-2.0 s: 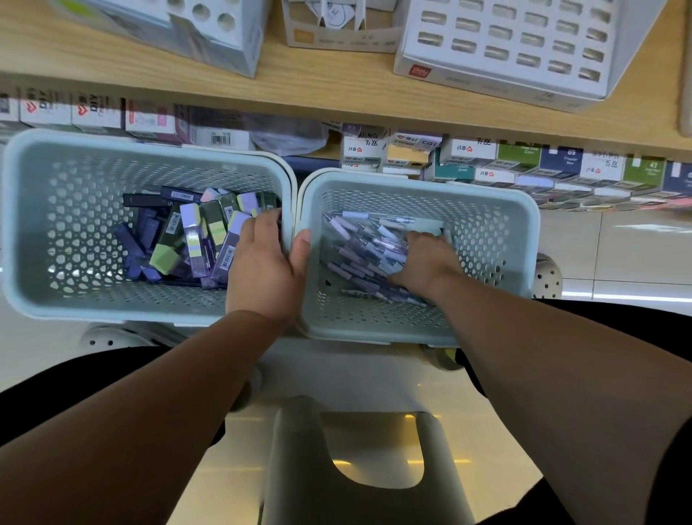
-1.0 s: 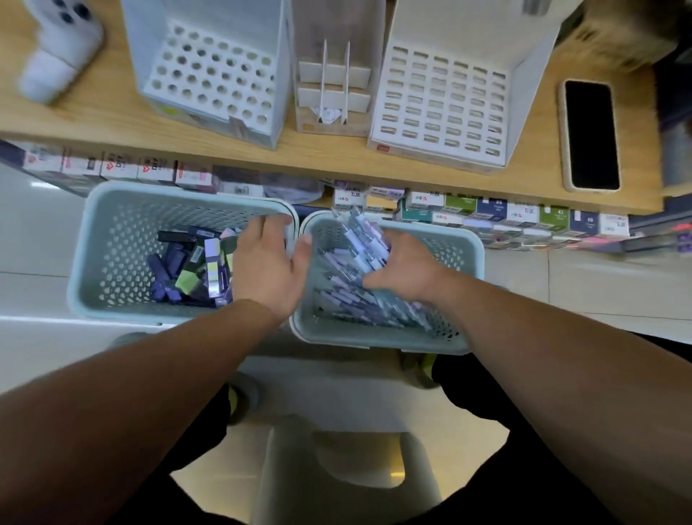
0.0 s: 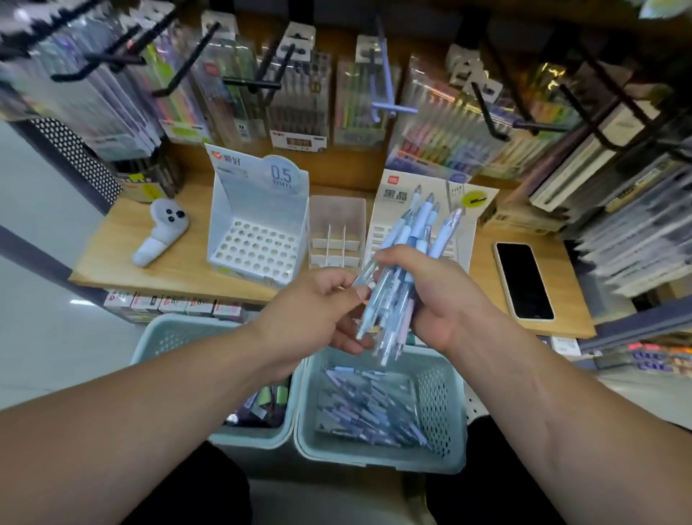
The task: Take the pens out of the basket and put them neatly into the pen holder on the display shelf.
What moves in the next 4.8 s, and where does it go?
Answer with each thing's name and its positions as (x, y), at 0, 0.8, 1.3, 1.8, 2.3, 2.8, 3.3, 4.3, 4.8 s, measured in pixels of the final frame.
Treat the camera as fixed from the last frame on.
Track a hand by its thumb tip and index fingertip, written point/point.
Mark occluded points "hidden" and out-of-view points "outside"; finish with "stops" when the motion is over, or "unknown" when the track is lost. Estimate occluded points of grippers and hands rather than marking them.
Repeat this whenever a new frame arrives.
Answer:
bunch of pastel pens: (404, 273) (388, 276) (383, 273) (362, 284) (349, 281) (360, 273) (360, 272) (353, 259) (371, 247)
light blue pen: (378, 258) (280, 259) (315, 270) (238, 235) (210, 211) (216, 204) (226, 207) stops
left hand: (366, 289)/(371, 306) (269, 270)/(269, 278) (297, 282)/(291, 297) (215, 235)/(228, 231) (202, 196)/(204, 189) (220, 201)/(216, 195) (219, 198)/(207, 191) (338, 287)/(325, 279) (315, 250)/(310, 246)
right hand: (372, 260)/(378, 257) (358, 262)/(366, 257) (348, 261)/(359, 256) (328, 274)/(336, 266) (313, 277)/(319, 270) (326, 269)/(329, 262) (325, 268)/(330, 261) (318, 252)/(328, 250) (342, 215)/(349, 220)

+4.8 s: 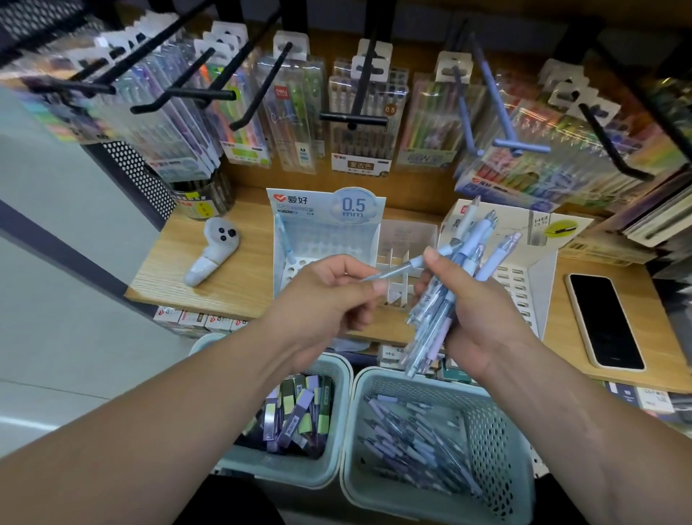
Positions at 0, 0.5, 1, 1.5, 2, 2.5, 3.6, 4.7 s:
bunch of pastel pens: (450, 290) (447, 298) (457, 297) (461, 307) (425, 323) (434, 316) (442, 324) (455, 325)
light blue pen: (409, 265) (283, 237) (294, 242) (296, 225) (305, 239) stops
white pen: hidden hidden hidden (464, 256) (410, 275) (379, 246) hidden (303, 242)
left hand: (384, 289)/(379, 285) (277, 224)/(280, 237) (290, 230)/(280, 254) (303, 221)/(281, 226) (410, 279)/(405, 269) (379, 249)/(385, 254) (288, 255)/(297, 260) (300, 230)/(289, 223)
right hand: (419, 254)/(421, 257) (407, 281)/(415, 277) (415, 284)/(425, 278) (421, 293)/(429, 286) (390, 328)/(385, 313) (394, 308)/(397, 295) (406, 314)/(412, 302) (418, 313)/(423, 302)

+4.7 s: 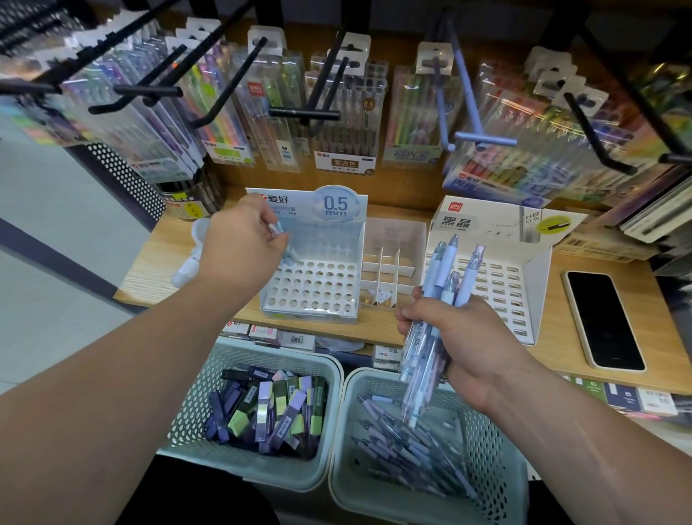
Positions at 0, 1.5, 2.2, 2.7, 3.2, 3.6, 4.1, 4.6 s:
bunch of pastel pens: (437, 327) (414, 331) (415, 336) (419, 325) (419, 329) stops
light blue pen: hidden (402, 291) (400, 300) (380, 279) (344, 274) (348, 268) (262, 256) (260, 252)
left hand: (283, 230)/(270, 223) (403, 287)/(405, 291) (391, 293)/(394, 302) (375, 267)/(377, 278) (350, 262)/(356, 271) (327, 281)/(332, 277) (260, 242)/(259, 253) (263, 234)/(262, 241)
right hand: (399, 314)/(404, 302) (378, 328)/(369, 320) (383, 335)/(372, 323) (378, 307)/(378, 303) (384, 309)/(385, 306) (382, 313)/(383, 305) (376, 323)/(378, 312) (381, 319)/(384, 311)

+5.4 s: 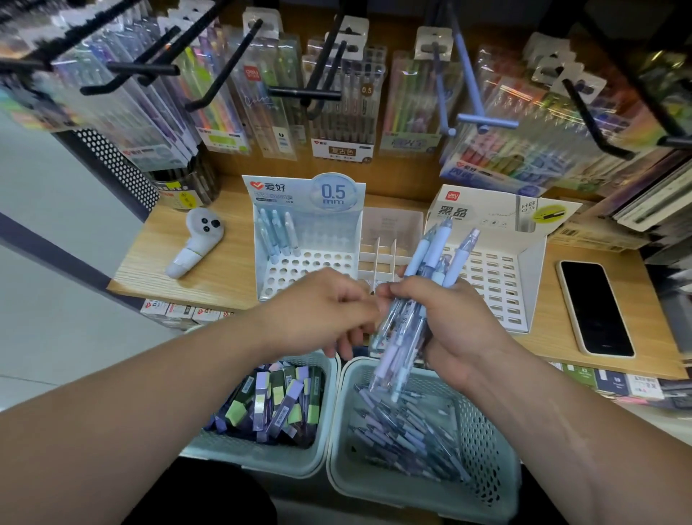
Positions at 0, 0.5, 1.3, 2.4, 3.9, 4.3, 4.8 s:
bunch of pastel pens: (418, 310) (426, 303) (425, 304) (420, 302) (418, 309) (417, 311) (404, 318)
light blue pen: (404, 287) (405, 263) (270, 244) hidden (279, 243) stops
light blue pen: hidden hidden hidden (414, 259) (391, 268) (354, 246) (255, 246)
left hand: (394, 312)/(374, 331) (379, 314)/(370, 311) (264, 222)/(255, 235) (306, 222)/(293, 234) (377, 298)/(386, 289) (328, 255)/(325, 264) (247, 234)/(250, 232)
right hand: (388, 292)/(385, 290) (394, 279)/(397, 271) (394, 281)/(399, 268) (385, 276)/(386, 267) (378, 277)/(381, 275) (377, 280)/(380, 278) (367, 289)/(367, 286)

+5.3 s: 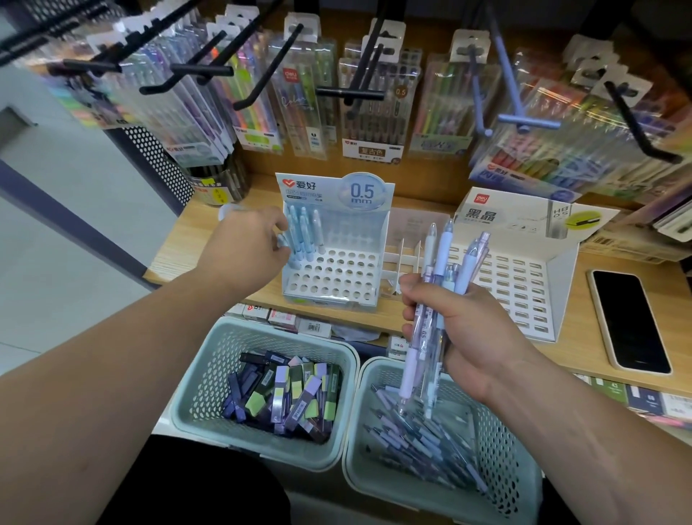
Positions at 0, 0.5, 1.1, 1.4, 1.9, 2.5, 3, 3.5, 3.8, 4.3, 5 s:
bunch of pastel pens: (435, 316) (438, 312) (428, 323) (435, 318) (474, 286) (451, 306) (461, 309) (468, 309) (473, 307) (467, 311) (447, 326)
white pen: (428, 263) (431, 261) (389, 278) (353, 243) (387, 259) (367, 331) (343, 239) (325, 233) (326, 225) (329, 226) (335, 226)
periwinkle blue pen: hidden hidden hidden (436, 265) (489, 246) (450, 258) (465, 260) (473, 259) (478, 257) (471, 260) (415, 257)
left hand: (282, 243)/(283, 228) (289, 232)/(284, 237) (394, 253)/(391, 267) (341, 217)/(348, 215) (356, 273)/(366, 246) (389, 317)/(418, 261) (335, 216)/(332, 205) (321, 218)/(318, 218) (328, 223)/(320, 211) (354, 218)/(341, 233) (408, 234)/(411, 250)
right hand: (397, 287)/(397, 282) (402, 274)/(399, 278) (390, 294)/(385, 292) (398, 292)/(396, 290) (438, 257)/(449, 256) (409, 285)/(418, 282) (423, 286)/(429, 285) (428, 286)/(438, 285) (434, 282)/(435, 285) (429, 276)/(427, 284) (398, 284)/(410, 296)

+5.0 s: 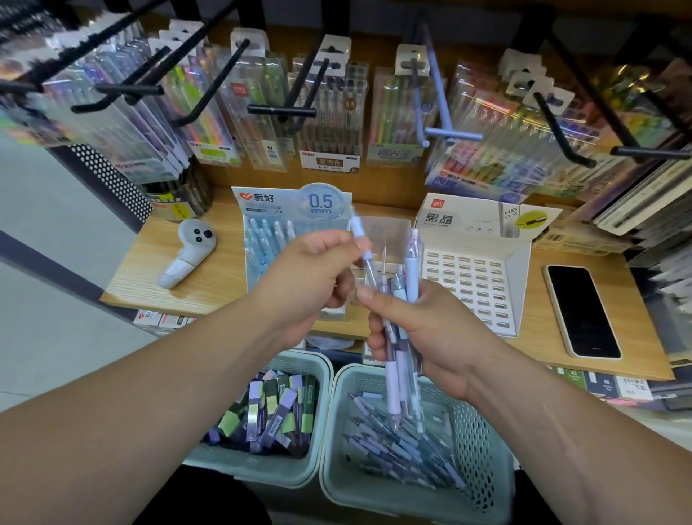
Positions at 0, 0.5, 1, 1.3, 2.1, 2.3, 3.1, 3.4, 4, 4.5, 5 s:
bunch of pastel pens: (404, 330) (431, 314) (426, 305) (428, 305) (458, 304) (458, 305) (432, 320) (416, 332) (420, 328) (433, 324) (444, 329)
periwinkle blue pen: (369, 265) (352, 234) (365, 283) (363, 285) (301, 238) (303, 242) (307, 238) (307, 238) (307, 238) hidden hidden
lilac pen: (391, 363) (408, 325) (409, 321) (411, 321) (438, 316) (438, 319) (410, 325) (395, 351) (377, 305) (321, 248) (315, 231)
left hand: (365, 243)/(368, 258) (326, 221)/(343, 220) (363, 283)/(372, 265) (363, 286)/(357, 284) (295, 229)/(293, 249) (295, 231)/(291, 250) (386, 282)/(392, 290) (401, 286)/(396, 290) (359, 250)/(364, 257) (314, 215)/(322, 220) (314, 221)/(316, 229)
right hand: (355, 292)/(368, 304) (400, 255)/(399, 262) (381, 279)/(391, 282) (387, 273)/(396, 280) (418, 268)/(424, 274) (417, 269)/(425, 277) (404, 280)/(399, 279) (373, 309)/(367, 303) (378, 301)/(377, 309) (395, 297)/(394, 302) (403, 300)/(401, 305)

